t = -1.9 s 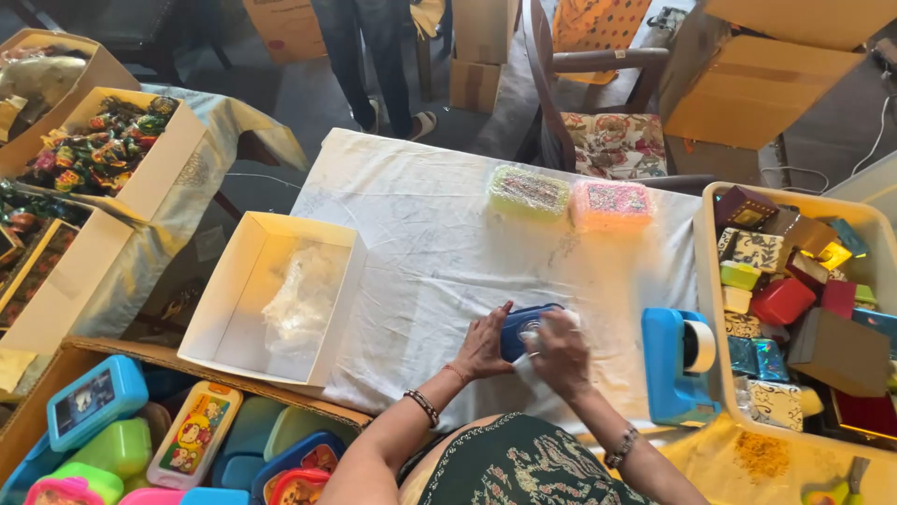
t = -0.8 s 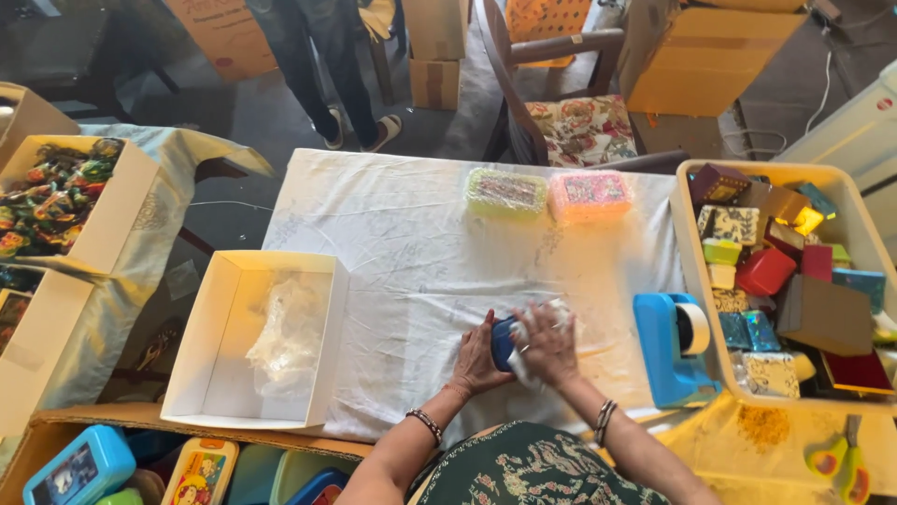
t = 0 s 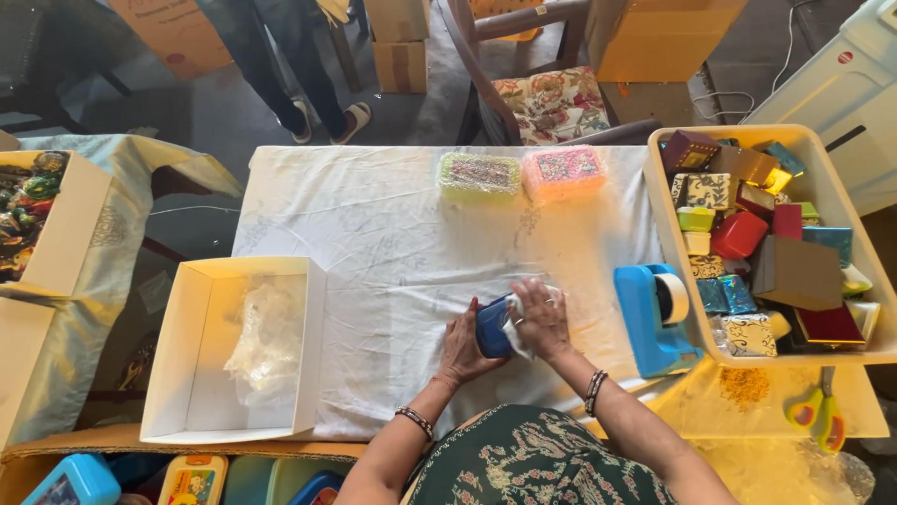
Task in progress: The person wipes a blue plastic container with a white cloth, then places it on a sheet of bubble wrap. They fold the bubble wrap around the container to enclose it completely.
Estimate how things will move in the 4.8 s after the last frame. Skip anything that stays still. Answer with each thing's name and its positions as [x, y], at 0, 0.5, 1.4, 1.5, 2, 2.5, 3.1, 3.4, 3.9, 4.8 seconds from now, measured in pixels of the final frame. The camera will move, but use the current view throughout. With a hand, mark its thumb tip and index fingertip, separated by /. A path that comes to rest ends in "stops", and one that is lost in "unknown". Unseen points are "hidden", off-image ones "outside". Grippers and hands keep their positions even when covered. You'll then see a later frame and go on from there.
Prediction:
dark blue plastic container: [499, 327] [516, 331] [533, 336] [537, 336] [523, 340] [513, 307] [523, 329] [540, 331] [523, 325] [535, 328]
white wiping cloth: [517, 323] [547, 323] [560, 335] [566, 337] [546, 333] [543, 339] [555, 313] [528, 323] [567, 307] [573, 309]
left hand: [507, 360]/[471, 296] [513, 341]/[488, 317] [531, 365]/[521, 302] [525, 365]/[523, 317] [537, 361]/[525, 323] [509, 301]/[499, 287] [519, 336]/[506, 297] [517, 343]/[512, 302] [521, 335]/[502, 297] [535, 333]/[519, 308]
right hand: [508, 311]/[512, 286] [543, 305]/[550, 290] [560, 310]/[559, 307] [569, 307]/[562, 310] [538, 314]/[539, 304] [556, 305]/[530, 302] [541, 305]/[544, 287] [495, 351]/[502, 316] [562, 288]/[557, 288] [572, 287]/[565, 280]

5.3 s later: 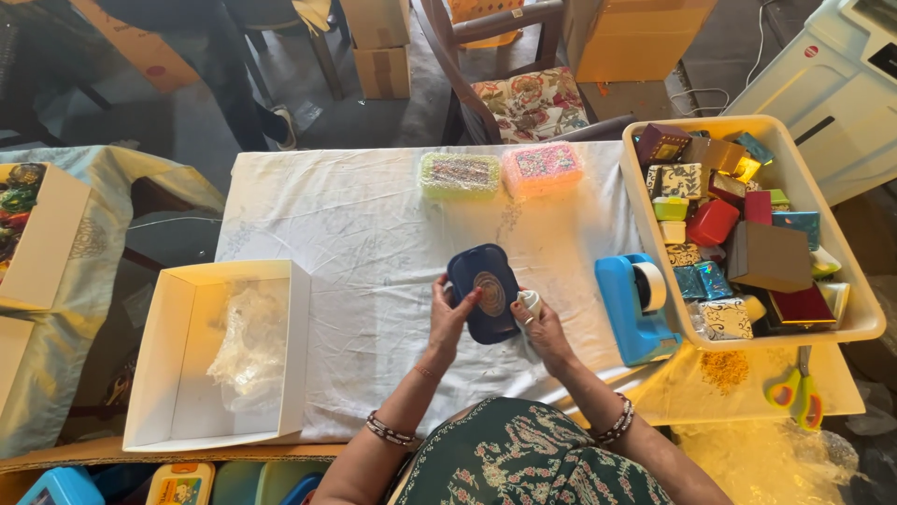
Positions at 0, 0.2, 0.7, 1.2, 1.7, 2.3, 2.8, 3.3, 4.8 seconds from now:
dark blue plastic container: [485, 292] [495, 298] [507, 307] [504, 313] [508, 299] [519, 288] [498, 299] [518, 325] [517, 310]
white wiping cloth: [528, 309] [546, 294] [499, 307] [540, 285] [554, 302] [557, 287] [543, 294] [495, 309] [554, 277]
left hand: [477, 290]/[452, 272] [470, 295]/[455, 271] [503, 319]/[485, 275] [497, 325]/[475, 280] [503, 313]/[472, 282] [517, 313]/[505, 295] [476, 291]/[458, 266] [503, 335]/[495, 293] [519, 322]/[507, 296]
right hand: [517, 301]/[511, 290] [534, 292]/[528, 278] [490, 305]/[498, 280] [534, 279]/[531, 275] [563, 275]/[547, 278] [561, 273]/[547, 269] [532, 294]/[527, 276] [478, 326]/[482, 286] [551, 270]/[537, 264]

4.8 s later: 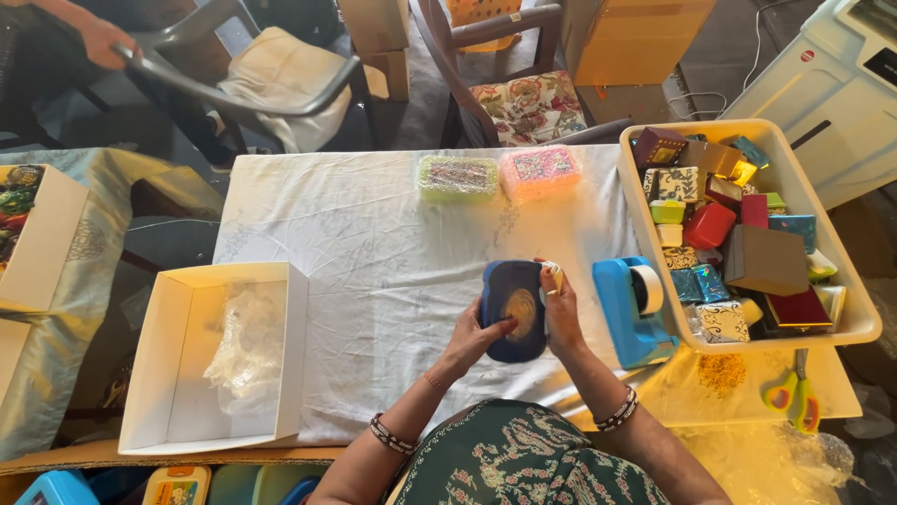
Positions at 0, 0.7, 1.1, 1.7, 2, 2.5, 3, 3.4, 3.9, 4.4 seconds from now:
dark blue plastic container: [514, 310] [502, 295] [500, 299] [507, 294] [490, 304] [494, 282] [507, 292] [519, 291] [493, 269] [503, 299]
white wiping cloth: [551, 278] [555, 277] [557, 277] [492, 297] [508, 290] [540, 291] [556, 288] [565, 281] [523, 307] [536, 271]
left hand: [516, 322]/[504, 296] [478, 296]/[468, 266] [482, 294]/[476, 277] [483, 297]/[470, 281] [484, 300]/[473, 284] [465, 283]/[445, 262] [477, 289]/[471, 269] [497, 301]/[484, 290] [491, 284]/[466, 265] [492, 314]/[480, 274]
right hand: [548, 270]/[533, 264] [541, 274]/[534, 266] [553, 270]/[535, 269] [481, 312]/[498, 279] [491, 304]/[494, 275] [554, 274]/[538, 266] [558, 257]/[533, 258] [568, 261]/[560, 252] [519, 291]/[516, 286] [527, 276]/[527, 256]

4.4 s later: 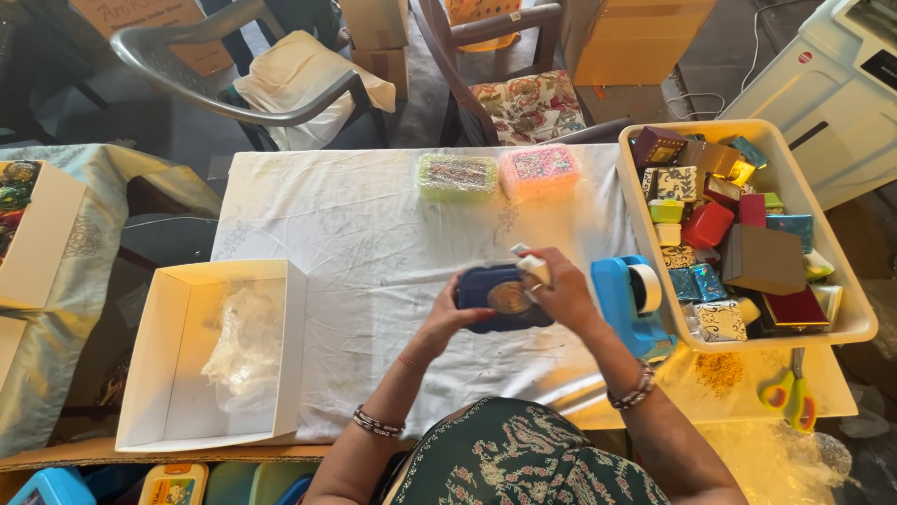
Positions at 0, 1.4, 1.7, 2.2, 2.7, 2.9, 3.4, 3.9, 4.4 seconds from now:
dark blue plastic container: [502, 297] [516, 279] [512, 304] [481, 277] [496, 304] [510, 309] [508, 289] [522, 290] [477, 270]
white wiping cloth: [534, 269] [568, 272] [549, 272] [526, 296] [505, 289] [491, 301] [564, 271] [571, 270] [521, 305]
left hand: [490, 312]/[479, 273] [502, 299]/[489, 280] [511, 297]/[498, 274] [471, 266]/[452, 252] [503, 319]/[493, 281] [500, 331]/[495, 287] [497, 308]/[483, 268] [496, 299]/[488, 271] [471, 263]/[458, 248]
right hand: [525, 275]/[525, 255] [570, 259]/[563, 264] [544, 263]/[532, 256] [519, 288]/[512, 282] [487, 292]/[498, 264] [474, 313]/[481, 281] [556, 255]/[539, 253] [570, 249]/[555, 250] [516, 287]/[506, 283]

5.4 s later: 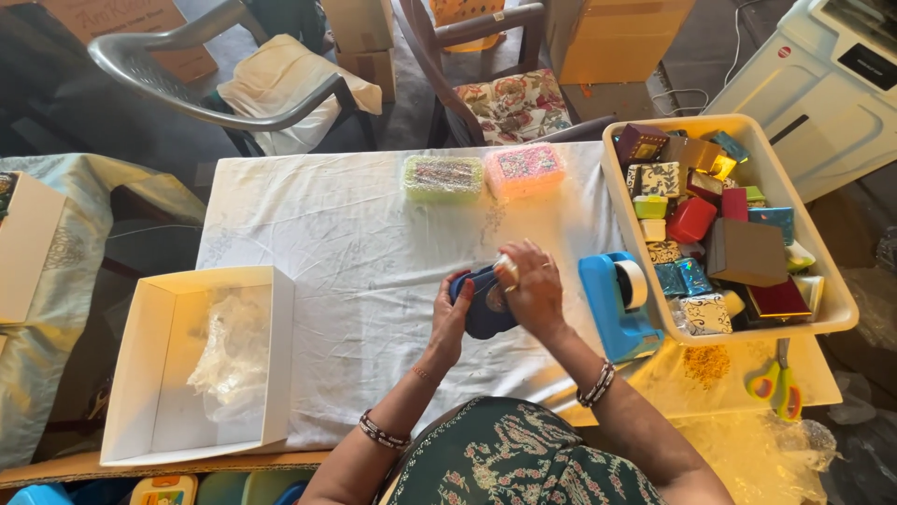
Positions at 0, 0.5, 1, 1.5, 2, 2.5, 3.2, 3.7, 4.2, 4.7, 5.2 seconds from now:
dark blue plastic container: [486, 299] [487, 291] [507, 304] [462, 279] [493, 294] [481, 292] [498, 288] [484, 293] [493, 273] [486, 293] [490, 302]
white wiping cloth: [505, 267] [535, 285] [541, 278] [510, 300] [479, 281] [517, 271] [537, 258] [526, 250] [537, 267] [519, 279] [526, 280]
left hand: [468, 282]/[468, 271] [441, 277]/[450, 269] [500, 306]/[496, 297] [449, 273]/[437, 262] [482, 314]/[476, 282] [472, 311]/[461, 279] [482, 304]/[473, 274] [480, 305]/[470, 276] [475, 293]/[464, 269] [465, 280]/[451, 256] [471, 291]/[464, 274]
right hand: [493, 272]/[500, 250] [544, 261]/[520, 262] [553, 259]/[526, 256] [506, 289]/[497, 283] [470, 298]/[476, 263] [503, 277]/[509, 259] [530, 256]/[539, 243] [497, 279]/[497, 251] [554, 250]/[531, 243] [520, 267]/[509, 261] [515, 282]/[514, 274]

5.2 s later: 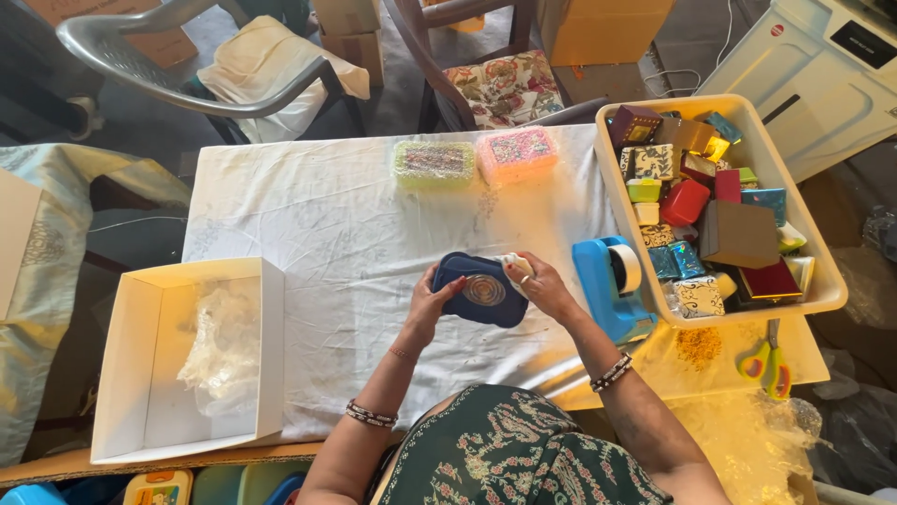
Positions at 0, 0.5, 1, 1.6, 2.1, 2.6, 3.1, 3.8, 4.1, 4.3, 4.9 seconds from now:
dark blue plastic container: [481, 289] [484, 298] [501, 297] [501, 296] [486, 297] [478, 297] [488, 297] stops
white wiping cloth: [517, 267] [511, 276] [481, 285] [482, 292] [516, 279] [504, 281] [545, 273] [545, 289] stops
pink wrapped container: [517, 156] [517, 156] [517, 156] [517, 156] [517, 156] [517, 156] [517, 156] [517, 156] [520, 154] [524, 153] [559, 144]
left hand: [461, 279]/[454, 261] [470, 315]/[442, 274] [471, 326]/[453, 275] [465, 322]/[454, 274] [480, 329]/[453, 273] [480, 325]/[453, 272] [484, 331]/[456, 274] [445, 301]/[430, 286] stops
right hand: [505, 269]/[505, 260] [505, 279]/[512, 264] [459, 317]/[457, 286] [462, 325]/[462, 292] [507, 291]/[514, 264] [482, 314]/[480, 281] [540, 278]/[546, 260] [497, 205]/[504, 180] [488, 186]/[491, 150] [492, 173]/[498, 143] [521, 162]/[537, 133]

